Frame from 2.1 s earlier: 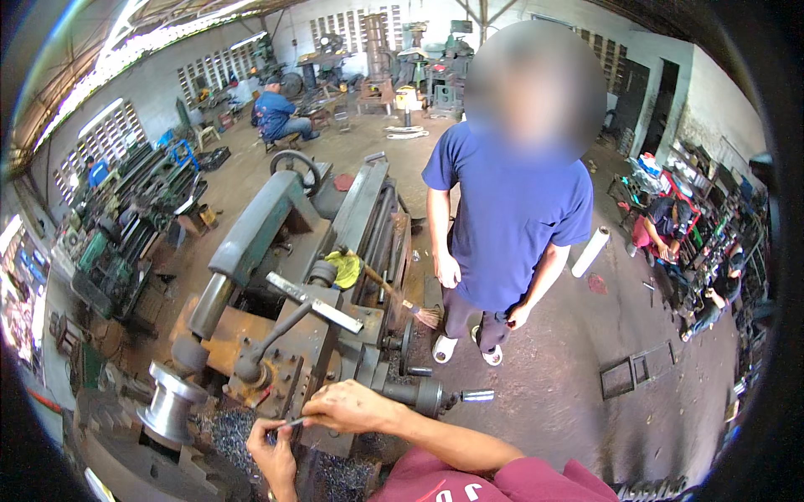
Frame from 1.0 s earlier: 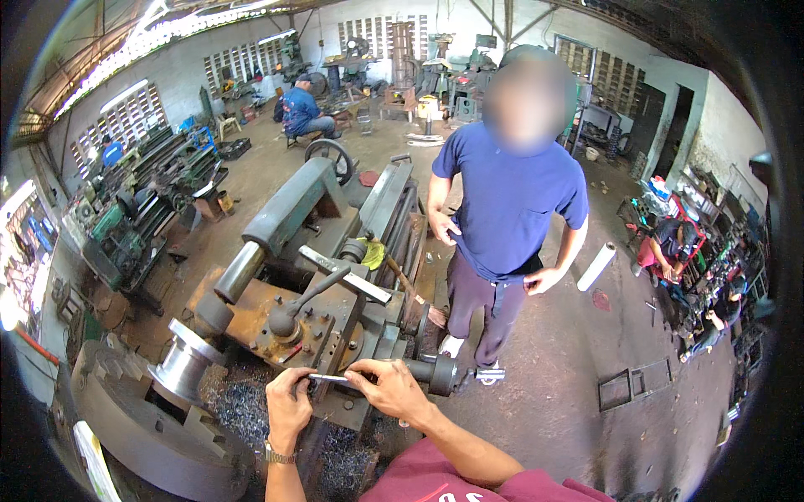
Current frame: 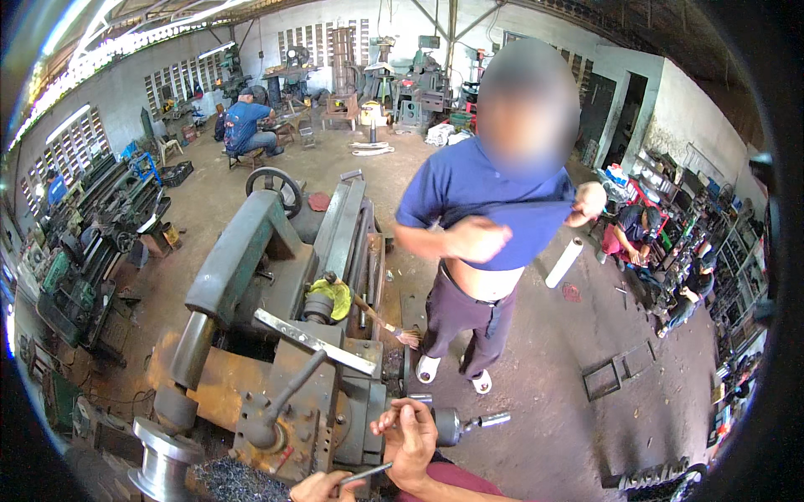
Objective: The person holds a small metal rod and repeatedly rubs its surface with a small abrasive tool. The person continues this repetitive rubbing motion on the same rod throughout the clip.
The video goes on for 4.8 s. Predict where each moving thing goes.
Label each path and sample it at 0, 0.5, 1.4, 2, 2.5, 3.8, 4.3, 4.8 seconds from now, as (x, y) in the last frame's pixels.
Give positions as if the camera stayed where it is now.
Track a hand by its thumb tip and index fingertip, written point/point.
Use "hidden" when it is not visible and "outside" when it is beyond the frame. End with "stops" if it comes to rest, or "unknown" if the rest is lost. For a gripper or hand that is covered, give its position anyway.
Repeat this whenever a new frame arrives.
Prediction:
thin metal rod: (366, 473) (320, 443) (336, 494) (340, 493) outside (329, 455) (338, 480) (343, 482)
left hand: (355, 477)/(348, 475) (322, 456)/(316, 456) (309, 488)/(327, 471) (318, 489)/(321, 480) outside/(333, 492) (322, 473)/(322, 468) (314, 484)/(317, 473) (311, 483)/(318, 476)
right hand: (410, 410)/(396, 406) (327, 363)/(320, 355) (357, 497)/(351, 484) outside/(354, 490) (390, 480)/(383, 477) (303, 407)/(295, 404) (362, 486)/(357, 474) (363, 479)/(363, 469)

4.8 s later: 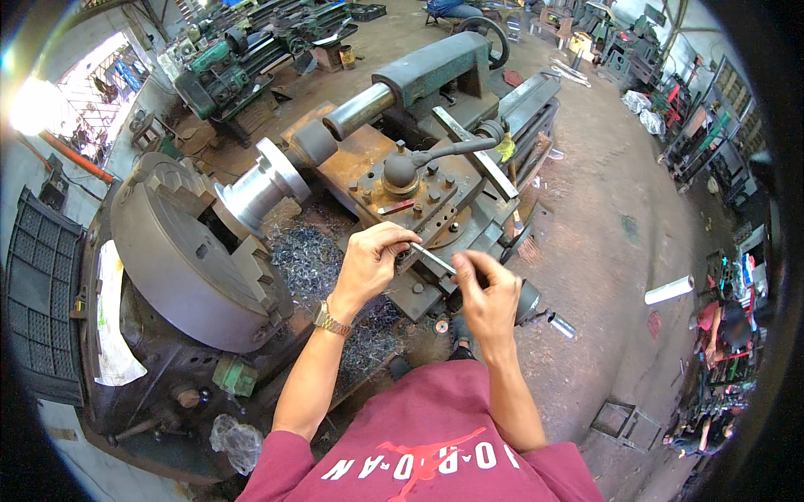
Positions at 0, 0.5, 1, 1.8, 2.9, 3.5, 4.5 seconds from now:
thin metal rod: (433, 259) (450, 254) (434, 216) (411, 253) (442, 240) (424, 215) (434, 262)
left hand: (403, 246)/(416, 240) (420, 250)/(415, 241) (407, 241)/(395, 243) (392, 244)/(390, 236) (411, 249)/(399, 244) (401, 242)/(392, 240) (413, 239)/(419, 231)
right hand: (457, 261)/(460, 258) (524, 212)/(505, 211) (466, 136)/(460, 135) (443, 263)/(446, 260) (507, 179)/(491, 187) (458, 133)/(454, 136) (445, 292)/(452, 270)

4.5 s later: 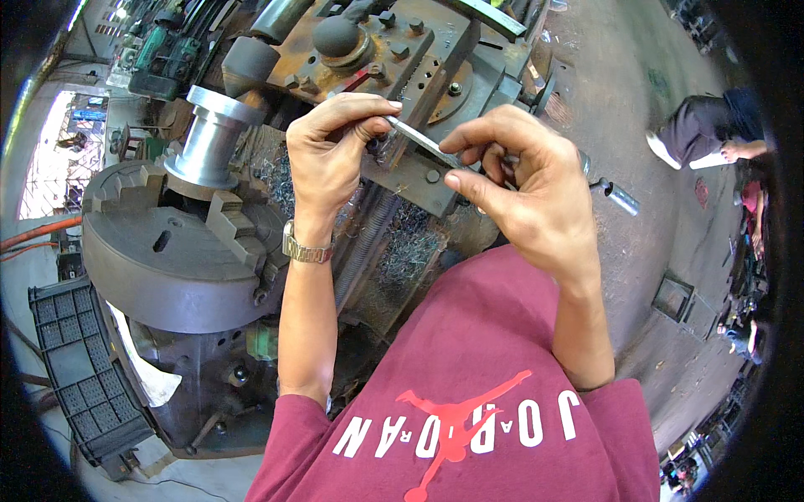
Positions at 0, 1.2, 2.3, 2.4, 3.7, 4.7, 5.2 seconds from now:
thin metal rod: (423, 142) (426, 95) (413, 153) (415, 154) (501, 123) (439, 84) (425, 120)
left hand: (387, 119)/(392, 105) (384, 132)/(378, 116) (364, 132)/(383, 119) (365, 132)/(383, 120) (445, 141)/(421, 117) (403, 115)/(390, 113) (383, 124)/(384, 116)
right hand: (452, 184)/(452, 148) (478, 2)/outside (451, 176)/(453, 158) (453, 178)/(456, 159) (568, 23)/(569, 12) outside (503, 39)/(487, 25)

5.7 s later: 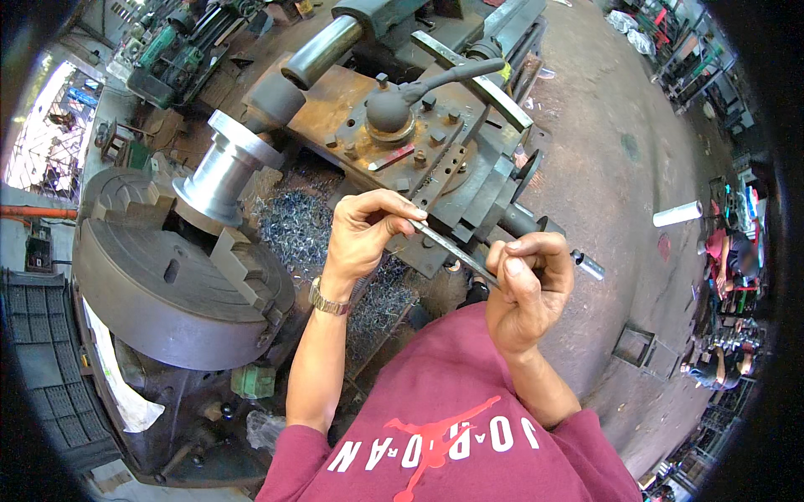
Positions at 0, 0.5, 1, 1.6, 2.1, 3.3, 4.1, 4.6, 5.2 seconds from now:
thin metal rod: (454, 250) (428, 259) (438, 260) (449, 252) (458, 184) (461, 237) (446, 214) (463, 206) (461, 172)
left hand: (416, 222)/(418, 214) (410, 231)/(414, 229) (419, 222)/(421, 221) (431, 240)/(422, 223) (444, 221)/(421, 218) (403, 203)/(414, 198) (381, 205)/(391, 199) (407, 205)/(403, 205) (431, 204)/(424, 204)
right hand: (507, 268)/(512, 251) (449, 309)/(458, 298) (442, 294)/(449, 278) (489, 251)/(514, 237) (483, 102)/(488, 98) (505, 223)/(493, 226) (521, 161)/(507, 164) (533, 150)/(519, 148) (495, 74)/(484, 88)

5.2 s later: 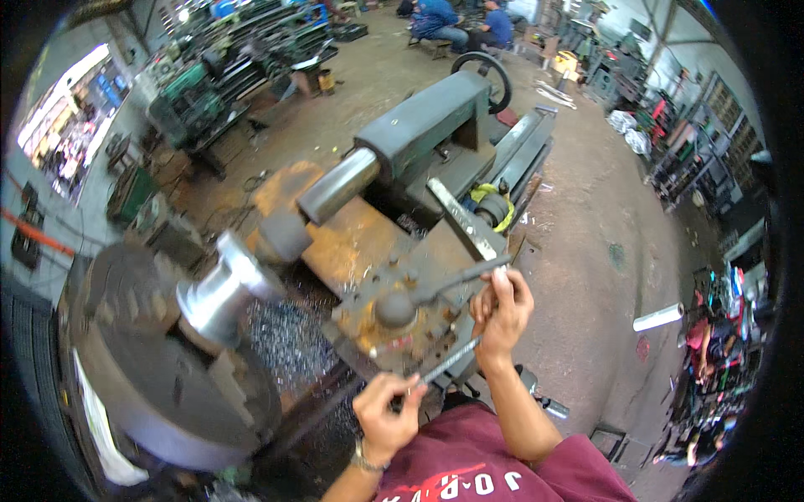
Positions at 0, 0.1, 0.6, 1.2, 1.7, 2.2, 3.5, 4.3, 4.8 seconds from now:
thin metal rod: (448, 361) (448, 356) (453, 421) (423, 424) (451, 406) (461, 400) (452, 411) (450, 406) (454, 396)
left hand: (418, 382)/(412, 381) (416, 378)/(413, 375) (411, 397)/(413, 386) (402, 398)/(405, 387) (415, 396)/(418, 386) (425, 403)/(423, 395) (412, 383)/(415, 372) (409, 391)/(413, 381) (416, 396)/(417, 382)
right hand: (498, 269)/(485, 279) (488, 272)/(477, 282) (497, 413)/(484, 412) (452, 447)/(446, 448) (519, 376)/(508, 380) (548, 345)/(535, 344) (502, 408)/(477, 405) (508, 383)/(490, 386) (543, 352)/(532, 349)

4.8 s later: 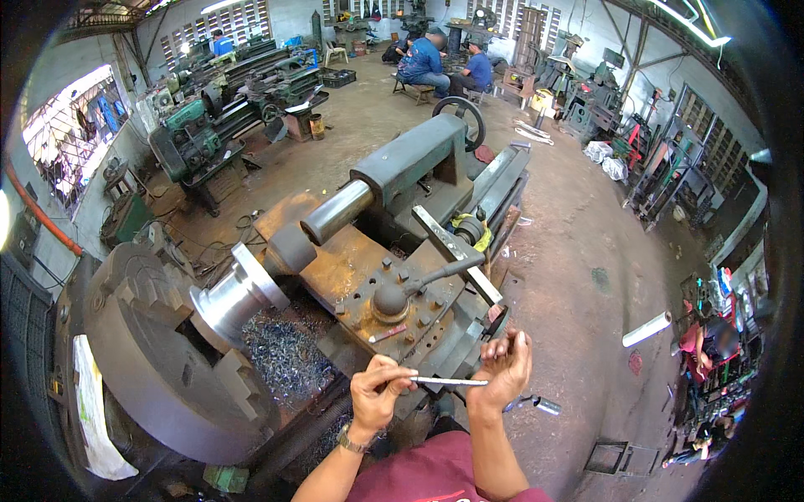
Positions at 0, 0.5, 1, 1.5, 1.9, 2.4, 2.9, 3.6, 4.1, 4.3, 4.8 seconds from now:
thin metal rod: (447, 380) (432, 345) (453, 338) (441, 391) (444, 393) (440, 397) (450, 386) (442, 350) (446, 355) (439, 379) (435, 393)
left hand: (413, 381)/(412, 371) (412, 379)/(407, 372) (414, 365)/(413, 359) (408, 365)/(414, 359) (400, 360)/(408, 356) (398, 370)/(408, 366) (406, 372)/(413, 367) (412, 368)/(409, 362) (394, 358)/(395, 353) (395, 362)/(398, 358) (394, 364)/(399, 360)
right hand: (523, 335)/(513, 333) (482, 274)/(476, 273) (492, 275)/(484, 275) (489, 381)/(475, 385) (494, 378)/(480, 384) (493, 384)/(479, 389) (523, 350)/(511, 350) (501, 272)/(489, 272) (494, 303)/(479, 311) (485, 348)/(470, 354) (488, 375)/(473, 378)

